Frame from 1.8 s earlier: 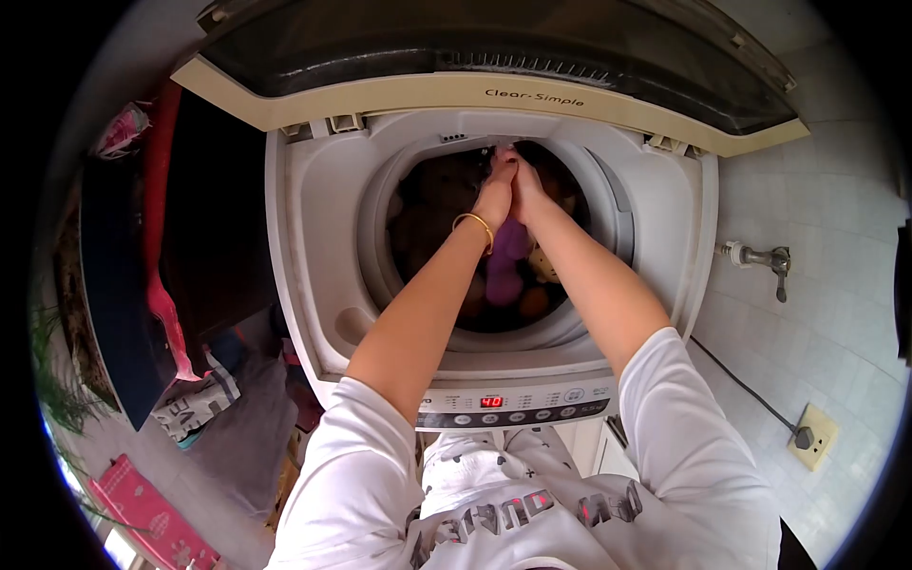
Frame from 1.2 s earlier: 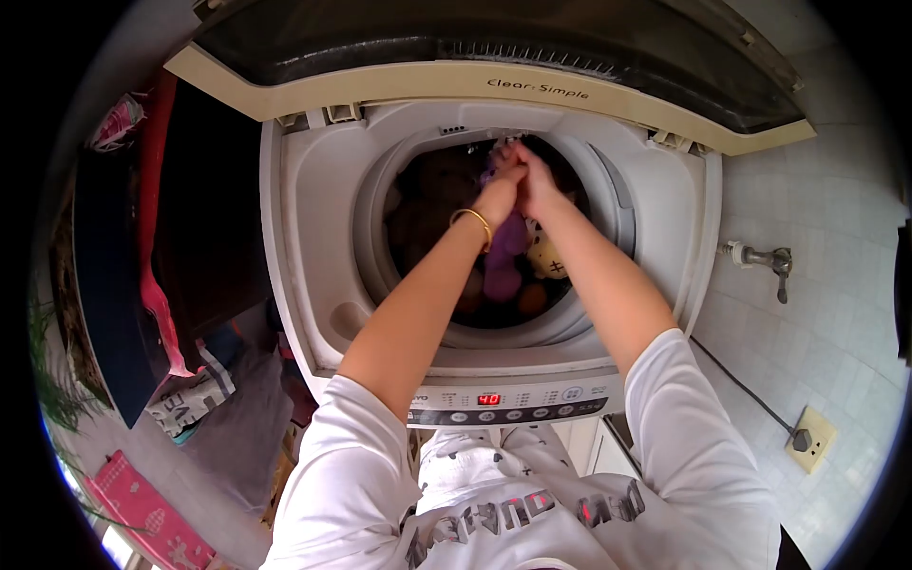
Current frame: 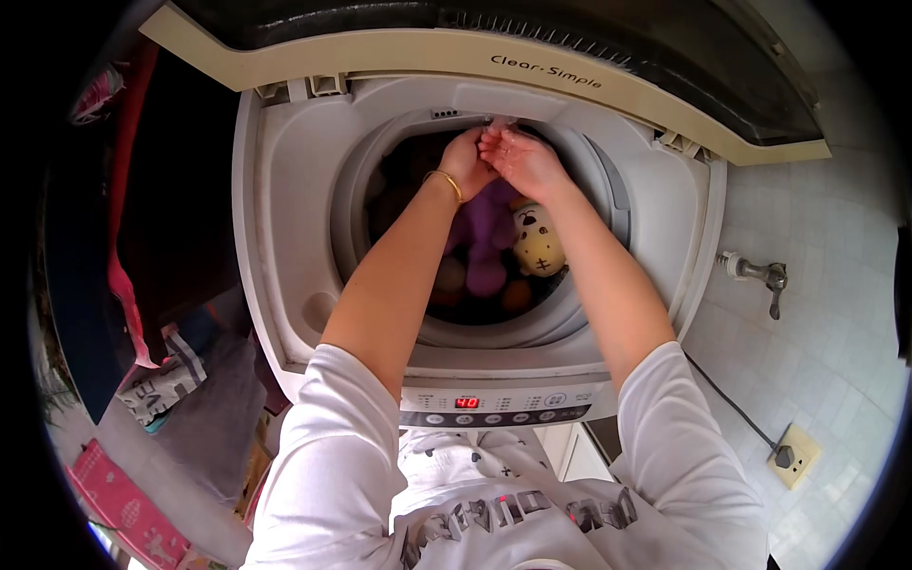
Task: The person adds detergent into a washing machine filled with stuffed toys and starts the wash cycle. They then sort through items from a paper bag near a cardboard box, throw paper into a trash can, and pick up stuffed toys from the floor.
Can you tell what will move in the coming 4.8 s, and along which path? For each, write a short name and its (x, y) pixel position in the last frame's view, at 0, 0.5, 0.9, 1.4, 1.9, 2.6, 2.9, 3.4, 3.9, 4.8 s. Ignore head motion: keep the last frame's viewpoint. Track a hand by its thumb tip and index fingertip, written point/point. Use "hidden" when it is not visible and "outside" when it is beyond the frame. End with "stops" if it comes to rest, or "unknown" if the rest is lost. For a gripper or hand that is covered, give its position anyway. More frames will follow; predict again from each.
left hand: (482, 128)/(501, 130) (463, 160)/(471, 141) (440, 199)/(445, 182) (448, 199)/(451, 166) (437, 191)/(435, 171) (439, 191)/(438, 170) (441, 185)/(448, 174) (441, 179)/(446, 164) (442, 176)/(448, 165) (434, 177)/(440, 158)
right hand: (503, 127)/(488, 130) (506, 174)/(539, 148) (490, 179)/(517, 146) (506, 150)/(519, 123) (474, 126)/(464, 140) (485, 128)/(479, 136) (485, 127)/(477, 138) (476, 129)/(468, 143) (486, 130)/(482, 140) (479, 130)/(467, 146)

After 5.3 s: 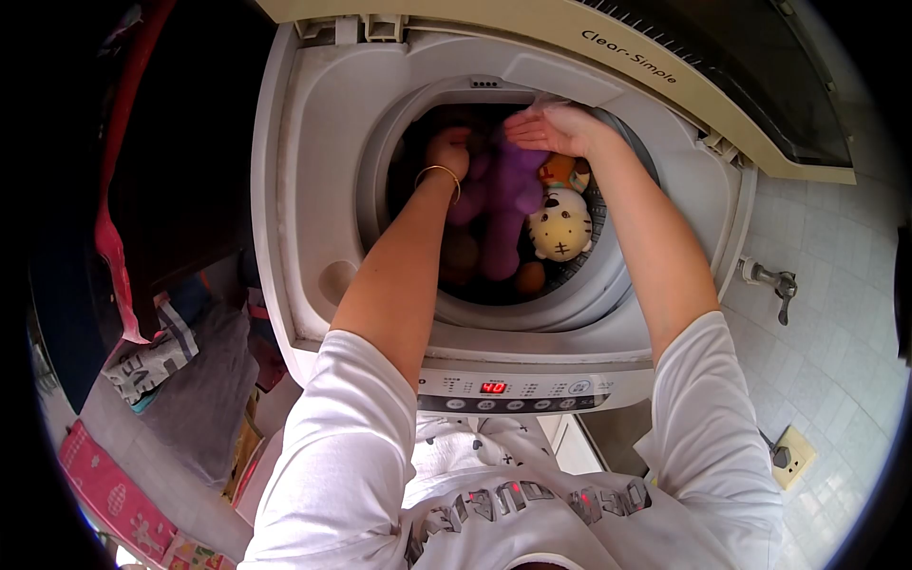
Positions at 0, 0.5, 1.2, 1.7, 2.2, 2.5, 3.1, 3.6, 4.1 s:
left hand: (458, 148)/(467, 132) (504, 113)/(516, 106) (473, 146)/(477, 138) (514, 128)/(502, 127) (508, 112)/(492, 121) (485, 115)/(487, 135) (531, 133)/(504, 114) (541, 128)/(513, 142) (490, 111)/(499, 121)
right hand: (521, 110)/(504, 121) (515, 104)/(504, 110) (500, 155)/(531, 112) (524, 160)/(520, 115) (509, 107)/(516, 105) (511, 114)/(514, 115) (516, 120)/(521, 115) (541, 115)/(527, 128) (498, 116)/(526, 110)

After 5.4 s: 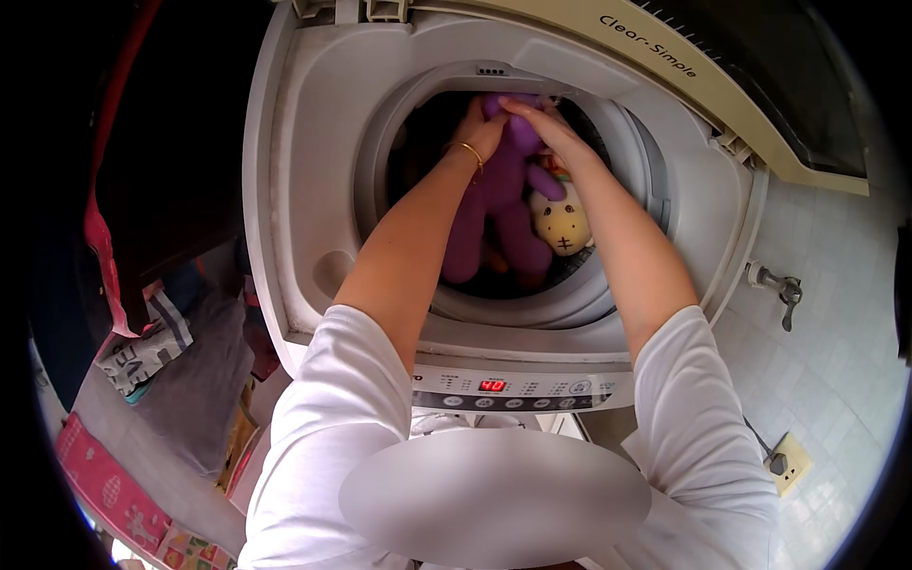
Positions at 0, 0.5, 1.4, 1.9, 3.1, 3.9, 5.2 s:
purple plush bear: (503, 181) (508, 202) (527, 199) (518, 183) (582, 259) (577, 269) (533, 225)
left hand: (513, 112)/(482, 95) (554, 137)/(515, 112) (513, 134)/(493, 112) (523, 129)/(501, 93) (565, 122)/(548, 112) (546, 139)/(538, 147) (459, 190)/(436, 150)
right hand: (504, 105)/(537, 100) (545, 102)/(528, 107) (527, 121)/(543, 112) (552, 93)/(548, 97) (560, 163)/(586, 116) (564, 144)/(575, 141) (534, 175)/(538, 140)

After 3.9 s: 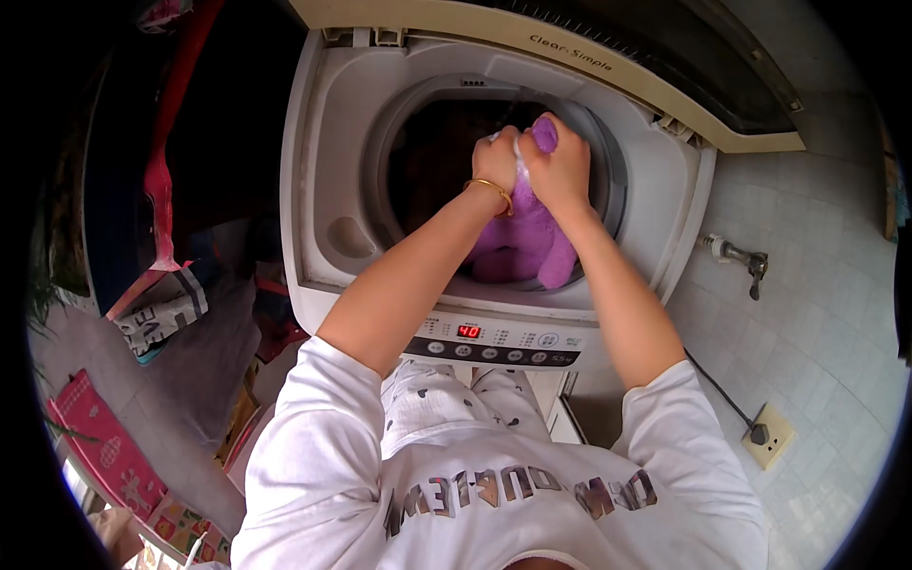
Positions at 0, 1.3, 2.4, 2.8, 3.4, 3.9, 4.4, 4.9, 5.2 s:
purple plush bear: (524, 218) (507, 211) (493, 179) stops
gray-brown plush bear: hidden (458, 151) (492, 159) (502, 152) hidden hidden hidden hidden hidden
left hand: (515, 133)/(512, 142) (451, 182)/(432, 148) (527, 139)/(487, 106) (521, 117)/(491, 112) (489, 103)/(498, 98) (505, 97)/(534, 96) (510, 85)/(541, 90) (521, 102)/(514, 101) (528, 96)/(542, 90)
right hand: (523, 134)/(534, 132) (515, 169)/(518, 138) (526, 104)/(524, 109) (533, 110)/(524, 119) (534, 93)/(512, 88) (523, 80)/(533, 105) (512, 79)/(506, 90) (506, 112)/(516, 112) (537, 102)/(504, 99)

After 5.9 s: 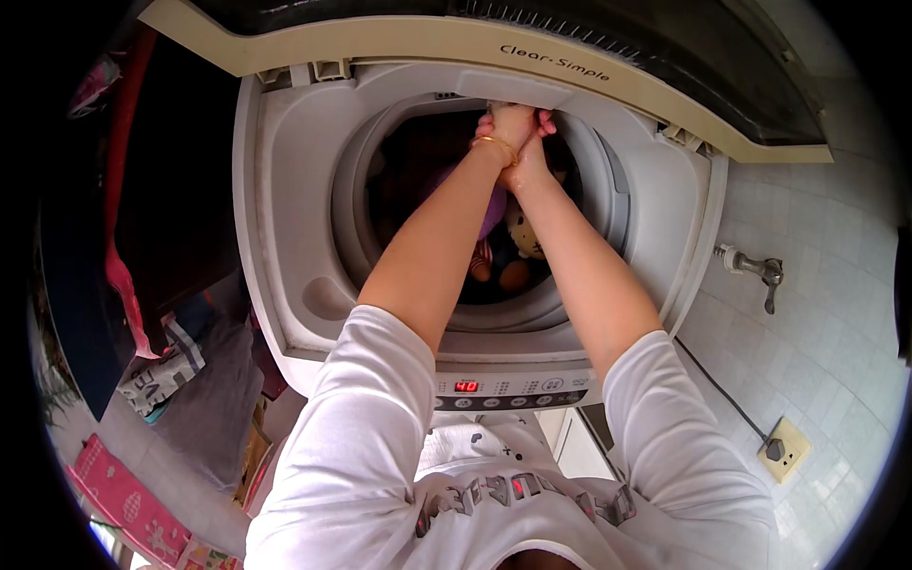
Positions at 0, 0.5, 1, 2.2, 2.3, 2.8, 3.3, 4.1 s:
purple plush bear: (482, 207) (482, 207) (482, 207) (482, 207) (482, 207) (464, 212) (492, 224) (504, 180)
left hand: (531, 95)/(540, 99) (541, 149)/(523, 127) (520, 98)/(520, 121) (513, 100)/(544, 115) (507, 99)/(527, 118) (512, 127)/(520, 133) (424, 165)/(445, 154) (444, 246)/(456, 215)
right hand: (523, 100)/(493, 110) (518, 95)/(476, 116) (494, 120)/(498, 132) (472, 93)/(495, 116) (487, 93)/(514, 114) (464, 210)/(495, 207) (500, 191)/(528, 169) (506, 238)/(501, 210)

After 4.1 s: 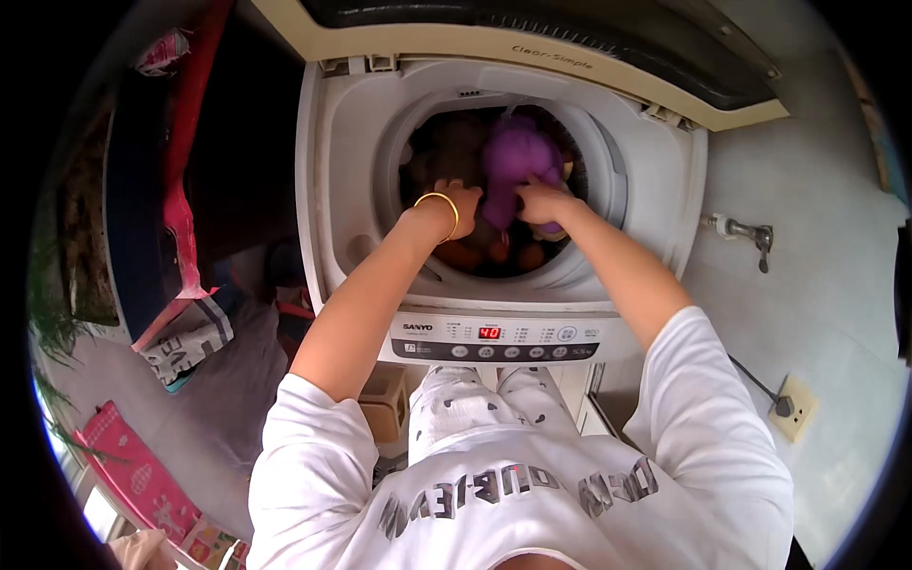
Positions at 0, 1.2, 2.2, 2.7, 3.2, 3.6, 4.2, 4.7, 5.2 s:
left hand: (468, 217)/(478, 192) (485, 117)/(499, 118) (537, 110)/(519, 132) (494, 174)/(500, 140) (463, 171)/(472, 153) (491, 106)/(510, 109) (570, 115)/(585, 131) (489, 133)/(511, 118) (493, 193)/(538, 133)
right hand: (521, 215)/(516, 191) (492, 91)/(507, 107) (580, 202)/(568, 180) (542, 105)/(520, 105) (497, 81)/(481, 97) (511, 89)/(522, 102) (570, 174)/(557, 158) (572, 186)/(548, 143) (630, 227)/(604, 168)

